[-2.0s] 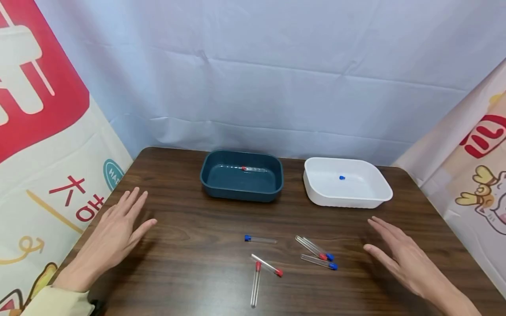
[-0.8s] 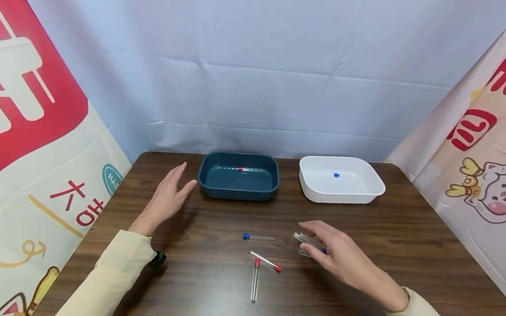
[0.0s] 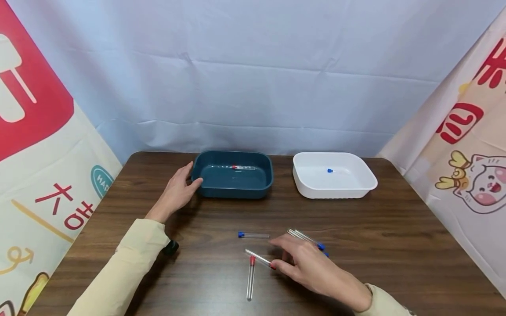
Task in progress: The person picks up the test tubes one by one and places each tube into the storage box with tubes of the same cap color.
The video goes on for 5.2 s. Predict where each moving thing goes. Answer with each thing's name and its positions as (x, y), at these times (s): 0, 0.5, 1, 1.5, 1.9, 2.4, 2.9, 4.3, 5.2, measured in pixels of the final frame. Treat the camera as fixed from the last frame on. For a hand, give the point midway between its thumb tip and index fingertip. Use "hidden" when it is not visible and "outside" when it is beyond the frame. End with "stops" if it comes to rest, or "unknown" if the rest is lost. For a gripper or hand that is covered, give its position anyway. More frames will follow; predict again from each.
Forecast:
dark teal storage box: (232, 175) (232, 175) (232, 176) (230, 181) (226, 185) (224, 188) stops
red-capped test tube: (261, 259) (261, 259) (259, 258) (260, 258) (261, 257) (267, 259) (274, 261) stops
left hand: (203, 169) (206, 172) (206, 175) (202, 181) (198, 187) (194, 190) stops
right hand: (275, 253) (267, 259) (265, 259) (266, 258) (267, 258) (274, 262) (279, 262) (274, 262) (274, 266)

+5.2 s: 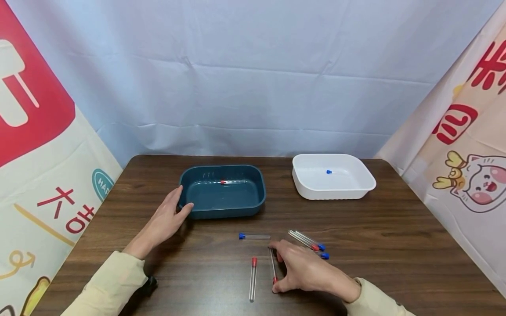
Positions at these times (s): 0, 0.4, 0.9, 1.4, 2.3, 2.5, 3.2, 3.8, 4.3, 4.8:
red-capped test tube: (274, 265) (274, 263) (277, 248) (274, 229) (249, 188) (245, 179) (231, 167) (217, 171) (208, 179) (204, 191)
right hand: (275, 267) (277, 264) (280, 248) (278, 230) (252, 188) (249, 180) (235, 168) (221, 170) (212, 178) (208, 181)

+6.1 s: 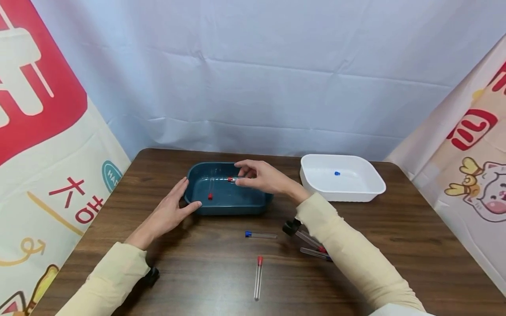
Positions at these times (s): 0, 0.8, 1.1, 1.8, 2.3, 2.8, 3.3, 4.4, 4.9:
right hand: (241, 175) (260, 213) (264, 228) (267, 258) (264, 267) (262, 272) stops

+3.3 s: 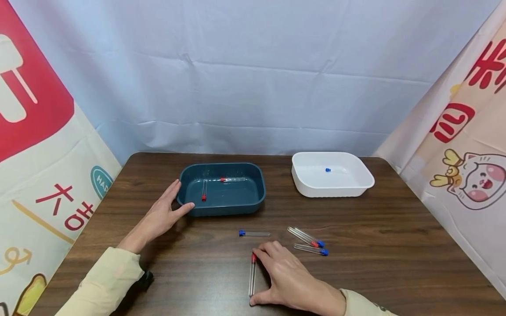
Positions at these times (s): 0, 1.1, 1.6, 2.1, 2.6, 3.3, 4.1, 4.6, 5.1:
red-capped test tube: (252, 276) (252, 273) (253, 273) (253, 274) (255, 268) (259, 249) (262, 222) (257, 206) (246, 189)
right hand: (255, 273) (254, 272) (255, 271) (255, 272) (258, 264) (263, 247) (265, 223) (260, 208) (250, 191)

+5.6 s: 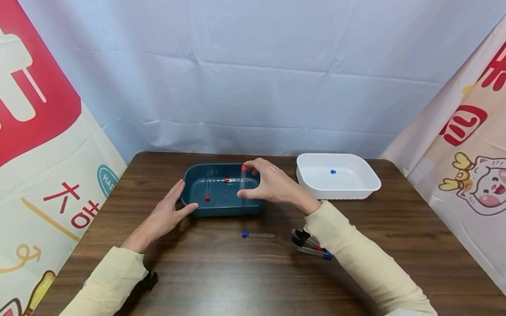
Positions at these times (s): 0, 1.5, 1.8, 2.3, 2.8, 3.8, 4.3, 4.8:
red-capped test tube: (243, 179) (217, 180) (216, 180) (216, 182) (216, 191) stops
right hand: (247, 181) (223, 179) (221, 181) (221, 181) (223, 180) (250, 191) (267, 211) (283, 222)

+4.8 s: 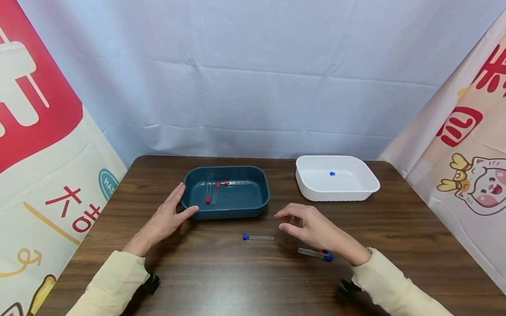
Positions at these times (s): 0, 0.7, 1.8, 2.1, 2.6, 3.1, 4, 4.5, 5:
red-capped test tube: (306, 241) (306, 241) (306, 243) (303, 242) (296, 238) (286, 233) (281, 234) stops
right hand: (283, 224) (305, 232) (312, 243) (309, 241) (302, 239) (292, 235) (287, 234) (285, 228) (284, 230)

